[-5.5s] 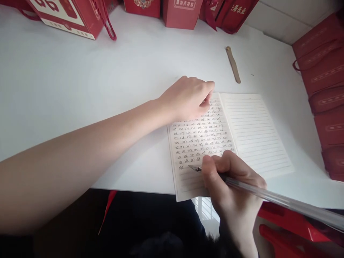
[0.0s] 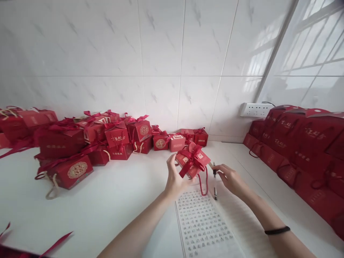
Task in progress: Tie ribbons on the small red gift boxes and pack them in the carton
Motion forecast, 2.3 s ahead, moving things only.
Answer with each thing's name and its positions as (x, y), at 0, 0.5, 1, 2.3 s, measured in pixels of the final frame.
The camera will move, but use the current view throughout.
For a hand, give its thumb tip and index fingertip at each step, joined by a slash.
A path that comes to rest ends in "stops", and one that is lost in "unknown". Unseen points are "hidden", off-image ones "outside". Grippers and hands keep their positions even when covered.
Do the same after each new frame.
small red gift box with ribbon bow and cream label: (192, 161) (193, 163) (192, 170) (193, 170)
left hand: (193, 176)/(177, 154) (200, 181)/(182, 157) (183, 162)/(182, 160) (187, 166)/(184, 168)
right hand: (218, 172)/(210, 170) (197, 183)/(213, 156) (207, 186)/(207, 158) (205, 182)/(206, 174)

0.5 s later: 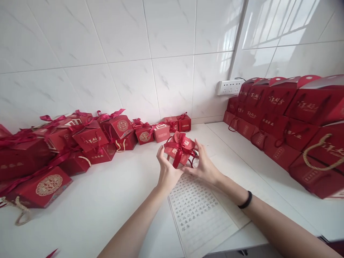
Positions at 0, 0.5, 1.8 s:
left hand: (186, 165)/(165, 146) (166, 151)/(166, 148) (171, 153)/(168, 156)
right hand: (183, 167)/(194, 138) (193, 167)/(189, 142) (189, 164)/(190, 157)

